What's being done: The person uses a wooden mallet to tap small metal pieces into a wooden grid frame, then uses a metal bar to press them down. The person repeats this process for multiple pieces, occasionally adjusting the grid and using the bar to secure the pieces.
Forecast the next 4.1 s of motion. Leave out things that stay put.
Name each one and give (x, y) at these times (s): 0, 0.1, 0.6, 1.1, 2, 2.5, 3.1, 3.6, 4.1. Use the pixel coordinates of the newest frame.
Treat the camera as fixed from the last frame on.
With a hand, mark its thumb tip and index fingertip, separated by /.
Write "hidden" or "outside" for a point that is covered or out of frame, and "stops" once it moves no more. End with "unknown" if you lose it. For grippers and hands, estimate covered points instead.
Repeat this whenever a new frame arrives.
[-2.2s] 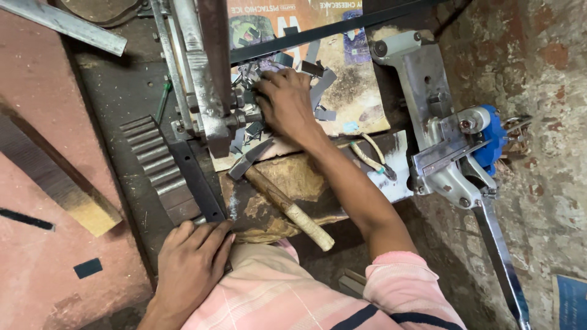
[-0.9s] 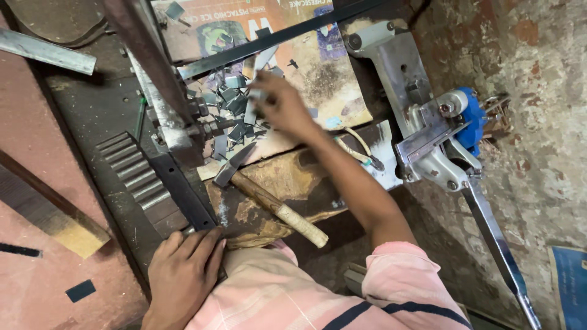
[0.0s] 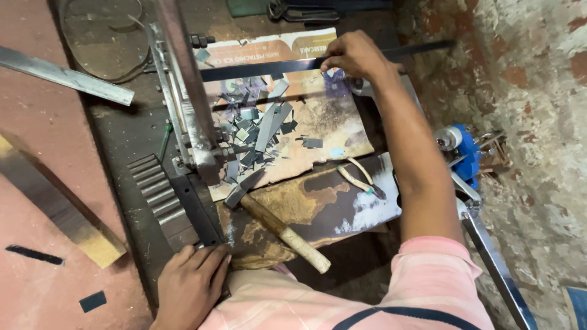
long dark steel strip: (307, 64) (311, 61) (455, 51) (340, 122) (26, 315) outside outside (22, 174) outside
long metal shear lever: (183, 60) (183, 60) (183, 60) (183, 60) (183, 60) (213, 5) (242, 152) outside (350, 313)
left hand: (227, 259)/(224, 247) (227, 258)/(224, 246) (227, 268)/(225, 251) outside (129, 225)/(130, 204) (131, 131)/(131, 116) (108, 117)/(104, 102) (146, 116)/(148, 103) (115, 155)/(109, 135)
right hand: (324, 70)/(325, 60) (329, 62)/(331, 54) (376, 30)/(387, 25) outside (302, 181)/(302, 163) outside unknown

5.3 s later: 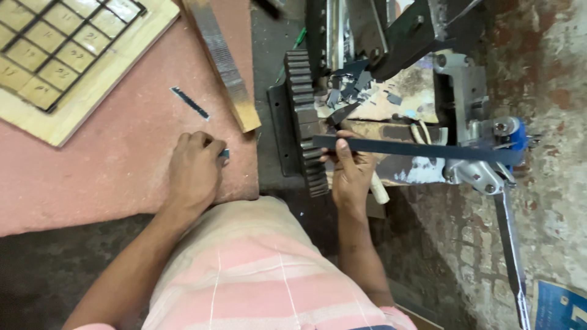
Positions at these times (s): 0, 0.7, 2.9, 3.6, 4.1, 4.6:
long dark steel strip: (417, 149) (415, 127) (334, 10) (409, 21) (409, 21) hidden
long metal shear lever: (463, 9) (463, 9) outside (514, 195) (411, 208) outside
small dark rectangular metal piece: (223, 154) (301, 134) hidden hidden hidden hidden
small shiny cut steel piece: hidden hidden hidden hidden (335, 8) (198, 145)
left hand: (223, 158)/(224, 149) (297, 139)/(298, 124) (323, 20)/(317, 21) (321, 15)/(318, 15) (333, 15)/(327, 14) (194, 149)/(191, 146)
right hand: (342, 140)/(341, 132) (315, 137)/(315, 129) outside (586, 254)/outside (554, 246)/outside outside

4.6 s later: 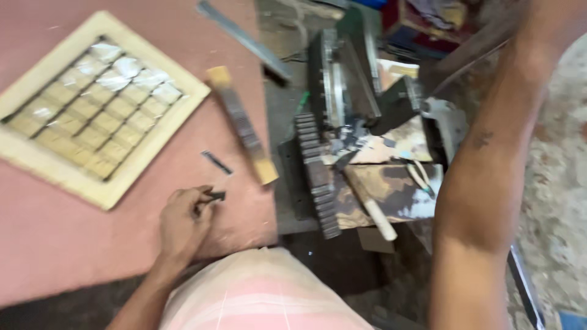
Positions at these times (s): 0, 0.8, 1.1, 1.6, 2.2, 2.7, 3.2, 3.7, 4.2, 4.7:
long metal shear lever: (477, 50) hidden hidden hidden hidden hidden hidden hidden (457, 72) (457, 72)
small shiny cut steel piece: (216, 195) (71, 137) (77, 144) (73, 140) (72, 141) (88, 152) (91, 153) (98, 152) (294, 182) (328, 180)
wooden-handled hammer: (367, 200) (367, 200) (367, 200) (367, 200) (367, 200) (367, 200) (367, 200) (367, 200) (368, 185) (363, 198)
wooden mallet bar with dark middle: (241, 126) (227, 113) (230, 111) (230, 107) (233, 104) (236, 103) (239, 104) (242, 115) stops
left hand: (214, 200)/(211, 197) (65, 131)/(60, 126) (69, 136)/(68, 128) (68, 135)/(67, 128) (68, 135)/(66, 129) (84, 146)/(83, 142) (88, 147)/(87, 143) (92, 149)/(91, 144) (290, 181)/(291, 176) (324, 181)/(319, 184)
right hand: outside (231, 127)/(247, 117) (233, 126)/(247, 119) (231, 125)/(245, 117) (231, 123)/(244, 116) (230, 122)/(243, 112) (230, 122)/(243, 115) (329, 156)/(340, 146) (368, 191)/(374, 185) (357, 200)/(364, 185)

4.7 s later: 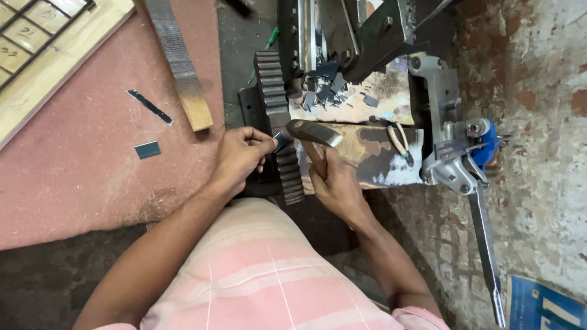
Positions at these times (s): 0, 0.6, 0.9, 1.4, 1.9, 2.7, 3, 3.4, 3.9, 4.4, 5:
small shiny cut steel piece: (282, 140) (275, 134) (272, 134) (282, 135) (255, 136) outside outside outside outside outside outside
wooden-handled hammer: (319, 163) (315, 162) (321, 166) (318, 165) (339, 184) (326, 153) stops
wooden mallet bar with dark middle: (176, 53) (176, 53) (176, 53) (176, 53) (176, 53) (167, 43) (123, 86) (61, 91) (31, 92) (26, 97) (30, 98)
left hand: (276, 141)/(270, 143) (274, 138)/(271, 142) (270, 132)/(268, 122) (276, 133)/(267, 138) (249, 136)/(247, 128) outside outside outside outside outside (2, 155)/outside
right hand: (313, 166)/(323, 149) (314, 173)/(319, 153) (314, 172)/(318, 156) (317, 171)/(322, 152) (326, 184)/(330, 171) (152, 79)/(168, 70) (100, 123)/(117, 101) (73, 147)/(65, 87) (50, 146)/(29, 86) (63, 154)/(52, 100) (27, 155)/outside

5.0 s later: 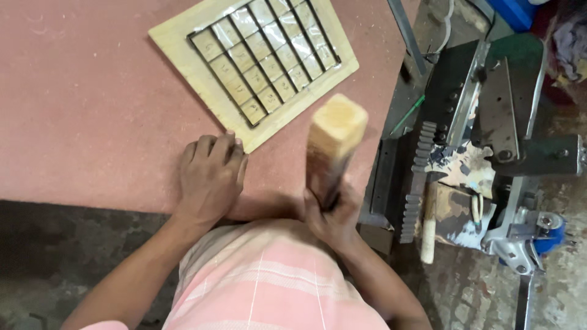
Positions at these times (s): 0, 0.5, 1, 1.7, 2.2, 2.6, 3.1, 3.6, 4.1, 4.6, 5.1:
long dark steel strip: hidden hidden hidden hidden hidden hidden hidden hidden (507, 176) (467, 132) (475, 164)
wooden mallet bar with dark middle: (332, 147) (296, 135) (325, 123) (408, 139) (399, 113) (392, 137) stops
left hand: (243, 157)/(238, 144) (255, 161)/(253, 153) (258, 160)/(254, 154) (261, 156)/(256, 150) (261, 155)/(258, 145) (260, 160)/(257, 141) (259, 160)/(258, 157) (283, 187)/(265, 164) (382, 233)/(390, 215) (370, 216)/(374, 204) (354, 219)/(358, 214)
right hand: (298, 180)/(315, 149) (309, 183)/(320, 150) (324, 161)/(342, 132) (398, 133)/(400, 125) (394, 119)/(420, 101) (402, 145)/(418, 132) (389, 185)/(398, 175) (435, 235)/(442, 229) (473, 217)/(473, 207) (453, 141)/(457, 135) (483, 133)/(486, 129)

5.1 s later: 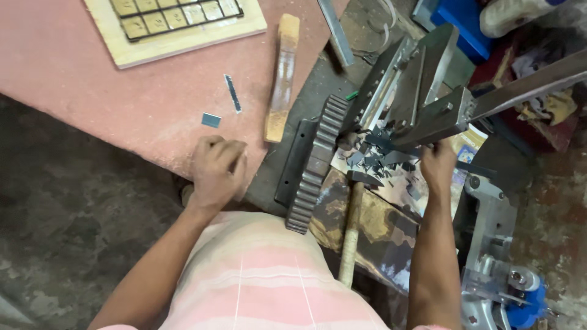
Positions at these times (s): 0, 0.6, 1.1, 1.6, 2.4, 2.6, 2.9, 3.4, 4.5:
long dark steel strip: (398, 144) (345, 143) (307, 66) (330, 50) (310, 52) (312, 74) (299, 130) (392, 214) (423, 167)
long metal shear lever: (532, 82) (532, 82) (576, 149) outside (581, 190) (580, 51) (540, 68) stops
small dark rectangular metal piece: (211, 120) (211, 120) (211, 120) (211, 120) (211, 120) (211, 120) (211, 120) (232, 121) (332, 161)
left hand: (242, 156)/(243, 145) (343, 136)/(354, 106) (376, 111)/(390, 98) (378, 110)/(376, 101) (364, 118)/(371, 113) (318, 144)/(323, 141) (255, 183)/(266, 175) (231, 125)/(232, 117) (322, 173)/(329, 159)
right hand: (428, 139)/(431, 136) (348, 180)/(342, 177) unknown

